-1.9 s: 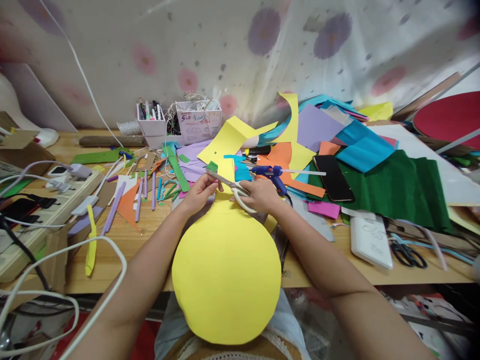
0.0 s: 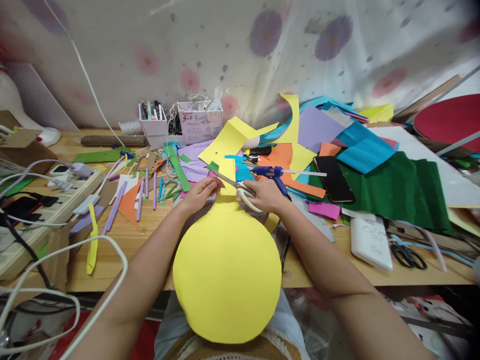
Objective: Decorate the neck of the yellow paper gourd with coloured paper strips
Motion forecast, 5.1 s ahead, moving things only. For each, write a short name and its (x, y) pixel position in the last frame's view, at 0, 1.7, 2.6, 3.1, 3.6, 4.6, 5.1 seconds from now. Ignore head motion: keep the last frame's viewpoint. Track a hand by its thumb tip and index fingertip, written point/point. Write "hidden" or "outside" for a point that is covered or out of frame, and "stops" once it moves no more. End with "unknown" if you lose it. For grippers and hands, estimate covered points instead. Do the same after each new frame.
white-handled scissors: (240, 188) hidden (248, 195) stops
thin wooden stick: hidden hidden hidden (234, 172) (242, 178) (254, 178) (224, 182)
small pink paper roll: (217, 184) hidden (188, 177) (186, 179) (202, 182) (204, 186) (208, 191)
yellow paper gourd: (227, 267) (227, 267) (227, 267) (227, 267) (218, 248) (225, 253) (225, 253)
left hand: (220, 182)/(222, 188) (191, 171)/(191, 171) (192, 167)/(192, 169) (188, 167)/(190, 169) (213, 190)/(205, 194) (207, 176)/(207, 177) (218, 191)/(223, 192)

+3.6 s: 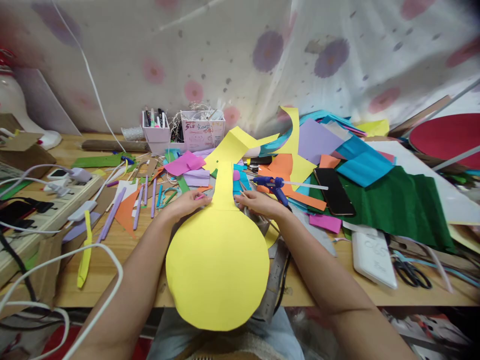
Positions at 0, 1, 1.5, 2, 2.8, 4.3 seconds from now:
white-handled scissors: (251, 209) (251, 209) (251, 209) (251, 209) (251, 209) (231, 197)
thin wooden stick: (243, 188) (256, 189) (225, 191) (225, 191) (228, 182) (219, 160)
small pink paper roll: (203, 191) (204, 195) (209, 200) (213, 205) hidden hidden
yellow paper gourd: (217, 261) (225, 267) stops
left hand: (214, 199)/(206, 203) (208, 185)/(208, 186) (219, 201)/(224, 202) (219, 201)/(222, 202) (216, 196)/(216, 202) (211, 186)/(209, 186)
right hand: (233, 197)/(241, 206) (255, 145)/(246, 165) (241, 157)/(237, 172) (242, 159)/(237, 173) (239, 160)/(235, 173) (231, 211)/(233, 196)

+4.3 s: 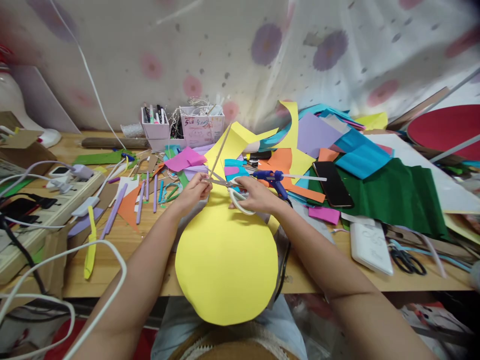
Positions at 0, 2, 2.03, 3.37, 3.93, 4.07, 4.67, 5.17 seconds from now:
thin wooden stick: (219, 154) (222, 167) (222, 167) (224, 162) (226, 154) (227, 154) (229, 153) (232, 156)
left hand: (212, 181)/(209, 181) (213, 184)/(214, 185) (213, 184)/(214, 185) (216, 183)/(217, 187) (217, 181)/(214, 185) stops
right hand: (231, 204)/(234, 190) (232, 201)/(234, 197) (232, 201)/(234, 198) (229, 199)/(232, 196) (226, 202)/(233, 194) (226, 201)/(232, 194) (230, 196)/(234, 193) (230, 193)/(231, 191)

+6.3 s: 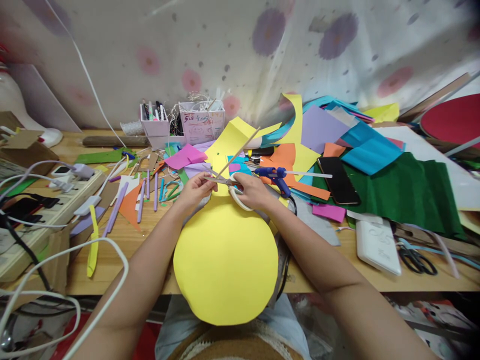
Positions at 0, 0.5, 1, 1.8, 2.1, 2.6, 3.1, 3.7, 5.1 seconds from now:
left hand: (219, 181)/(212, 180) (221, 181)/(215, 183) (221, 182)/(217, 184) (222, 182)/(219, 185) (223, 182)/(221, 188) (223, 182)/(218, 184) (224, 183)/(222, 186) (223, 181)/(222, 186) (223, 181)/(216, 182)

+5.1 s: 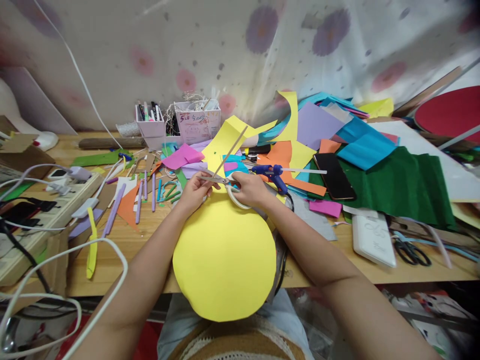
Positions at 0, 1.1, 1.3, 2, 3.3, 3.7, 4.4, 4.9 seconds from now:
white-handled scissors: (229, 183) (228, 182) (228, 184) (228, 185) (239, 190) (243, 195) (252, 204) (252, 204)
thin wooden stick: (230, 152) (227, 150) (230, 152) (228, 149) (224, 164) (241, 174) (219, 178) (222, 177)
left hand: (219, 180)/(213, 181) (217, 179)/(213, 181) (217, 180)/(214, 183) (218, 180)/(214, 186) (206, 179)/(206, 185) (220, 192)/(214, 193) (210, 185)/(214, 190) (195, 174)/(191, 185)
right hand: (229, 188)/(234, 188) (230, 189)/(233, 186) (229, 189)/(232, 188) (229, 190)/(233, 189) (233, 175)/(231, 171) (214, 180)/(221, 185) (219, 177)/(224, 180) (221, 177)/(220, 179)

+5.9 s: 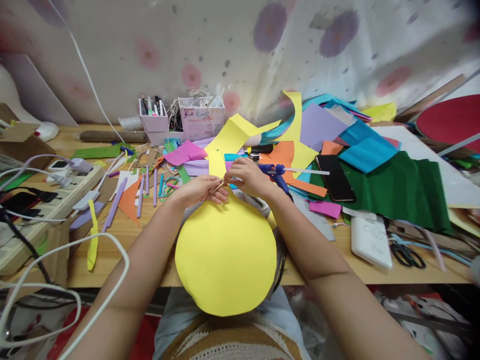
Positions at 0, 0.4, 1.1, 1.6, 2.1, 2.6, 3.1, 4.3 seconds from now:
white-handled scissors: (257, 203) (257, 203) (257, 203) hidden hidden hidden hidden (250, 189)
thin wooden stick: (219, 186) (220, 188) (223, 184) (223, 173) (222, 164) (228, 170) (229, 168) (216, 158)
left hand: (224, 180)/(227, 188) (225, 186)/(226, 190) (223, 187)/(225, 193) (224, 187)/(225, 192) (218, 181)/(220, 182) (228, 184)/(230, 187) (228, 184)/(231, 187) (219, 176)/(217, 180)
right hand: (227, 179)/(226, 183) (227, 181)/(226, 181) (225, 182)/(223, 185) (225, 183)/(223, 184) (224, 171)/(224, 171) (222, 171)/(227, 175) (222, 171)/(227, 175) (252, 197)/(258, 188)

